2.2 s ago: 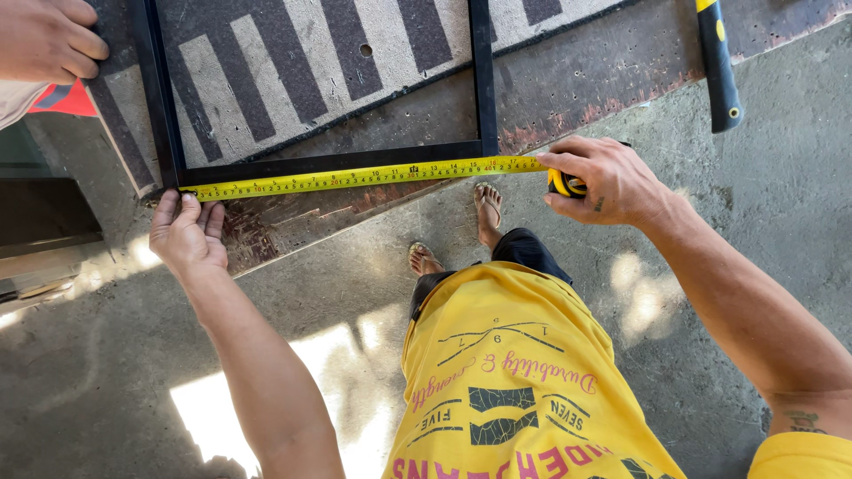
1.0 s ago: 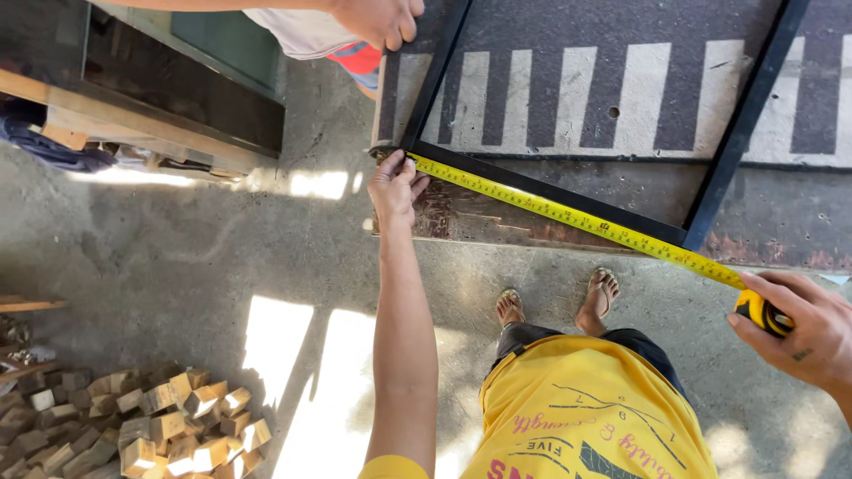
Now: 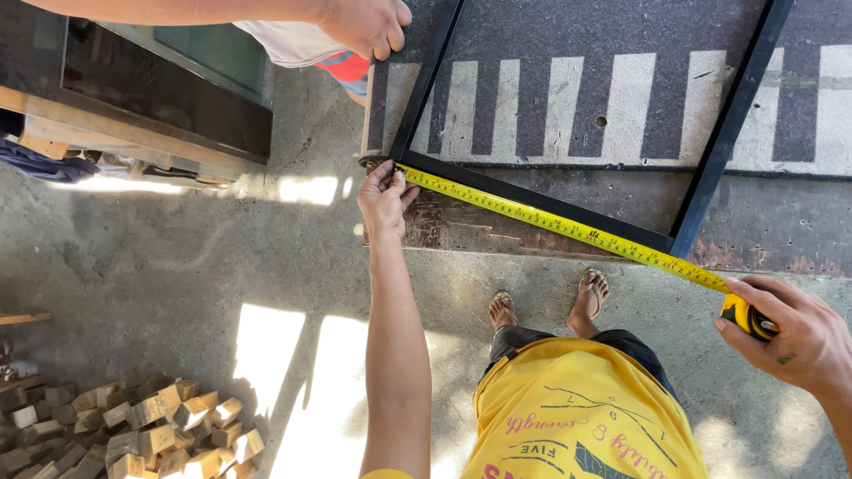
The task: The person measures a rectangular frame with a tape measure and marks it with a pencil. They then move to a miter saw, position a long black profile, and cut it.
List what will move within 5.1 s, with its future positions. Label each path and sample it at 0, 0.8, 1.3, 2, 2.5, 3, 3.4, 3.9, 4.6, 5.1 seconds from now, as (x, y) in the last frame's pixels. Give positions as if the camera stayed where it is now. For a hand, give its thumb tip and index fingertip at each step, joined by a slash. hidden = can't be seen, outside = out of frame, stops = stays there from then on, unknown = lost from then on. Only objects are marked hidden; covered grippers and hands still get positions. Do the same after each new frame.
yellow and black tape measure: (748, 317) (743, 317) (743, 318) (739, 316) (736, 317) (732, 312) (728, 307) (723, 302) stops
left hand: (400, 172)/(395, 161) (399, 172)/(395, 162) (399, 173)/(395, 164) (388, 174)/(379, 160) (382, 175)/(377, 163) (384, 171)/(377, 158) (385, 167)/(377, 154) stops
right hand: (722, 326)/(729, 278) (719, 327)/(729, 285) (719, 329)/(726, 287) (717, 325)/(724, 282) (714, 324)/(721, 280) (710, 319)/(719, 279) (706, 315)/(719, 277) stops

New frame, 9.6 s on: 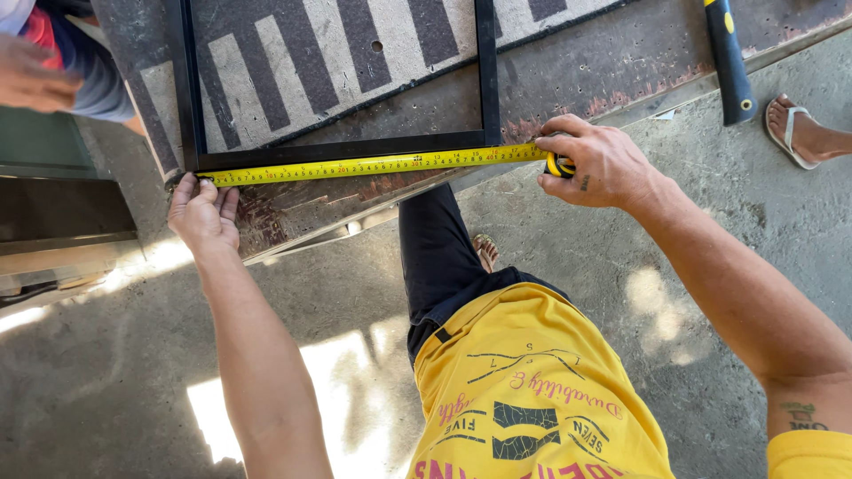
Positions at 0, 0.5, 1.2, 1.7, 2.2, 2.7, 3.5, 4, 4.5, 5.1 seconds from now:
yellow and black tape measure: (559, 165) (558, 165) (555, 166) (554, 167) (553, 170) (551, 167) (552, 166) (539, 171) (554, 182) (436, 195)
left hand: (205, 176)/(193, 166) (205, 175)/(193, 165) (207, 172)/(191, 160) (209, 176)/(195, 164) (209, 179)/(198, 166) (208, 180)/(198, 169) (208, 177)/(198, 166) (201, 173)/(184, 160) (203, 189)/(185, 189) (410, 165)/(383, 157)
right hand: (545, 180)/(543, 142) (543, 180)/(542, 142) (540, 180)/(539, 146) (537, 182)/(541, 144) (538, 182)/(540, 146) (537, 179)/(542, 146) (536, 179)/(539, 146) (533, 180)/(533, 148) (547, 202)/(535, 151) (441, 202)/(430, 187)

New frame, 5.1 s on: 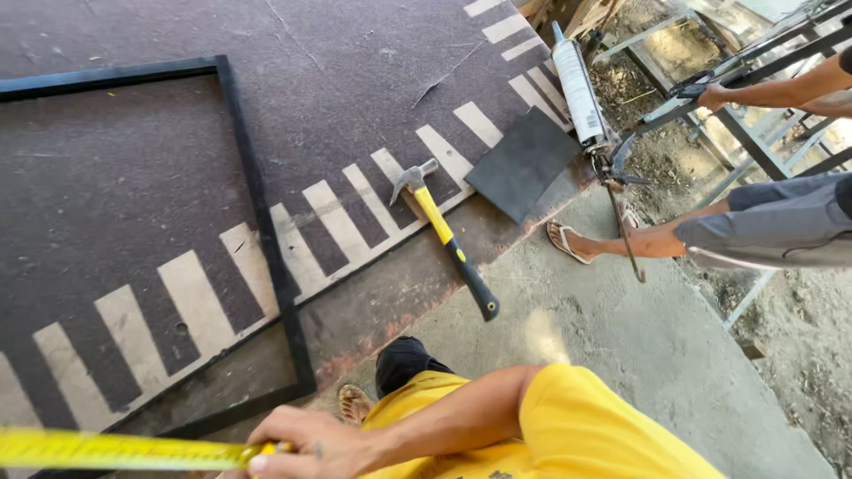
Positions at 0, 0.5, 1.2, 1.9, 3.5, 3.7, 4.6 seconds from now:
yellow and black tape measure: (264, 455) (282, 368) (310, 331) (305, 442) hidden hidden outside
right hand: (269, 464)/(257, 447) (284, 358)/(249, 350) (244, 198)/(243, 184) (238, 182)/(238, 170) unknown

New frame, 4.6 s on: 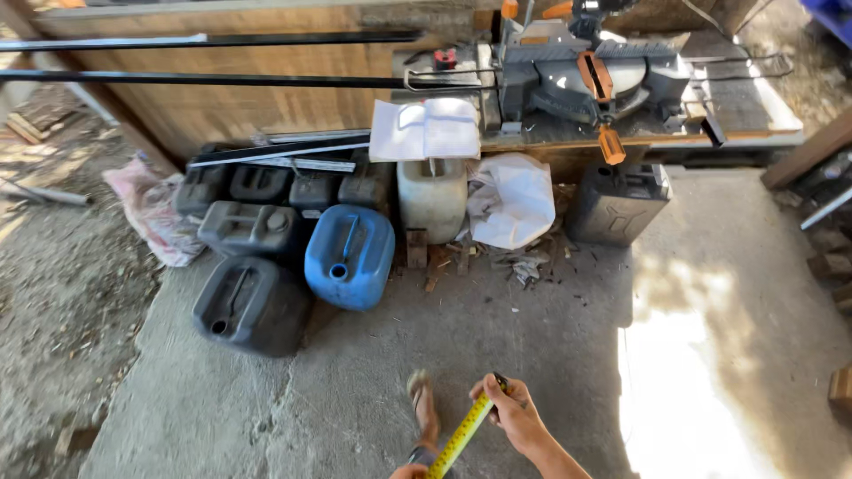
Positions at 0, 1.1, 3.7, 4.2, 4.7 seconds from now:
yellow and black tape measure: (446, 455) (483, 167) hidden hidden (433, 137)
long black profile with white label: (213, 40) (213, 40) outside (267, 9) (417, 100)
pencil: (501, 383) (490, 177) hidden hidden (450, 145)
left hand: (440, 473)/(431, 457) (459, 151)/(451, 127) (283, 51)/(279, 50) (305, 75)/(299, 72) unknown
right hand: (492, 376)/(478, 398) (471, 163)/(475, 163) unknown

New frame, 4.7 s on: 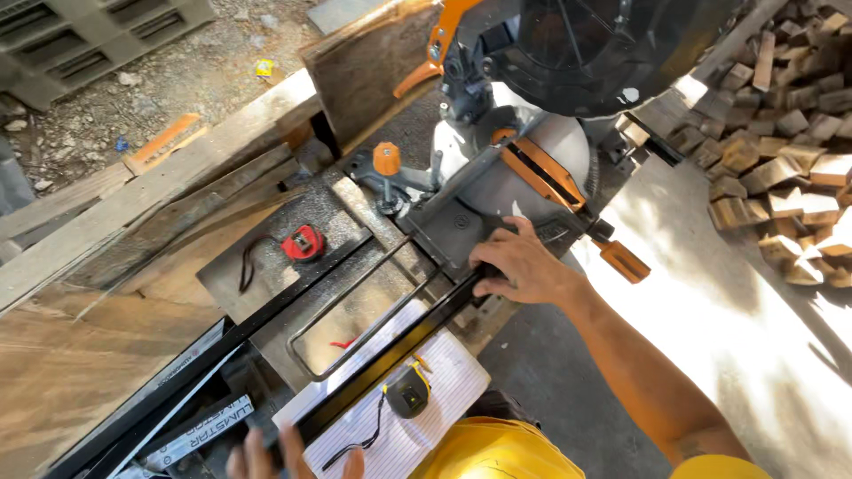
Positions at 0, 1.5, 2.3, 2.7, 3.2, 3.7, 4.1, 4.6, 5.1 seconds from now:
long black profile with white label: (359, 382) (373, 282) (357, 296) (356, 294) (358, 294) (373, 285) (375, 285) (365, 294) (358, 299)
orange and black miter saw: (532, 166) (518, 178) stops
right hand: (483, 294)/(485, 269) (602, 274)/(595, 252) (621, 250)/(593, 265) (617, 251)/(590, 263) (601, 269)/(592, 259) (620, 258)/(593, 261) (608, 277)/(610, 254) (584, 256)/(579, 263) (520, 268)/(523, 286)

